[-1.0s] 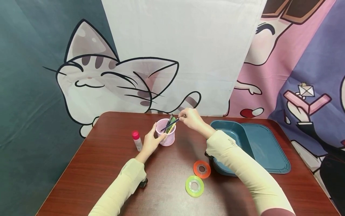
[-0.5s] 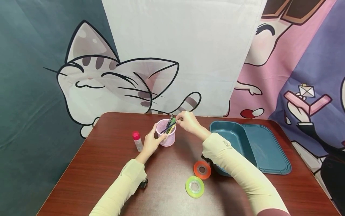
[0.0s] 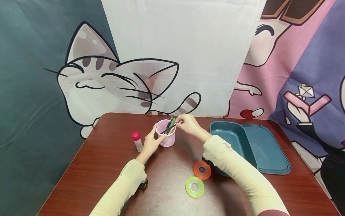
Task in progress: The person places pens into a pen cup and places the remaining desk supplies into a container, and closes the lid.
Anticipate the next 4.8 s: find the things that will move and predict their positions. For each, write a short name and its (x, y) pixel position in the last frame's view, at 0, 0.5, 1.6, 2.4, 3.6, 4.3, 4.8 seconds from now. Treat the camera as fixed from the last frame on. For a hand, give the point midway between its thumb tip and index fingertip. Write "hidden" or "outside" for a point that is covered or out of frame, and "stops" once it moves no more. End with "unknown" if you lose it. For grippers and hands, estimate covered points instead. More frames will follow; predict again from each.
left hand: (161, 129) (161, 129) (160, 129) (161, 134) (180, 161) (192, 182) (193, 188)
right hand: (176, 124) (175, 128) (194, 123) (223, 129) (249, 138) (250, 141) (248, 141)

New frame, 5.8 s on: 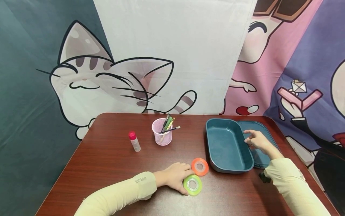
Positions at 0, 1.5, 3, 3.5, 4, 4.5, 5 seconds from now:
green tape roll: (192, 185) (210, 140) (219, 143) (217, 142) stops
left hand: (191, 186) (209, 142) (218, 141) (217, 135) (212, 138) (205, 148) (200, 163)

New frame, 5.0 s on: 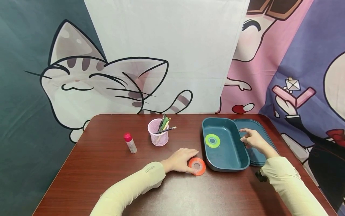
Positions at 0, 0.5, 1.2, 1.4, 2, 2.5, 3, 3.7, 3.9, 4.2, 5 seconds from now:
orange tape roll: (197, 166) (197, 167) (194, 161) (193, 159) (193, 150) (202, 147) (213, 151) (219, 155) stops
left hand: (197, 163) (196, 168) (193, 164) (193, 161) (192, 152) (201, 150) (213, 153) (218, 158) (218, 158) (219, 158) (218, 154)

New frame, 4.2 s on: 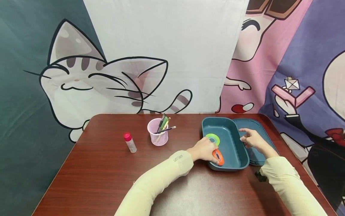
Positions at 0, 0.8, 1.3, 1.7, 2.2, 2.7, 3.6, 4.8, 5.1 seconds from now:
glue bottle with red cap: (130, 143) (130, 143) (130, 143) (130, 143) (130, 143) (130, 143) (130, 143) (142, 130) (154, 129)
left hand: (218, 158) (218, 154) (209, 142) (186, 128) (155, 122) (135, 125) (127, 138) (139, 124) (150, 123)

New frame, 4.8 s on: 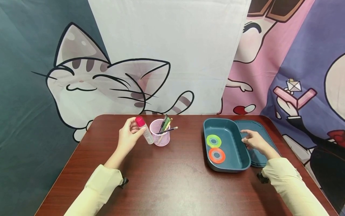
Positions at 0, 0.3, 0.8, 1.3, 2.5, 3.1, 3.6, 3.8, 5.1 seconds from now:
glue bottle with red cap: (144, 130) (156, 128) (181, 129) (206, 134) (228, 147) (230, 151) (231, 153) (230, 153) (233, 153)
left hand: (141, 124) (153, 123) (178, 122) (205, 128) (228, 139) (228, 143) (228, 144) (229, 144) (216, 131)
right hand: (242, 136) (242, 137) (242, 137) (242, 137) (242, 136) (242, 136) (242, 136) (242, 136) (262, 136)

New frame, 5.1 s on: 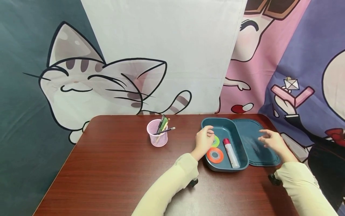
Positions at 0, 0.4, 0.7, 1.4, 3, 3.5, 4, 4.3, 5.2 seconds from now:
teal container lid: (254, 142) (254, 142) (254, 142) (254, 142) (256, 143) (259, 139) (262, 134) (264, 130) (257, 132)
left hand: (214, 131) (204, 132) (202, 139) (206, 152) (206, 148) stops
right hand: (260, 135) (269, 141) (275, 145) (280, 153) (280, 157) unknown

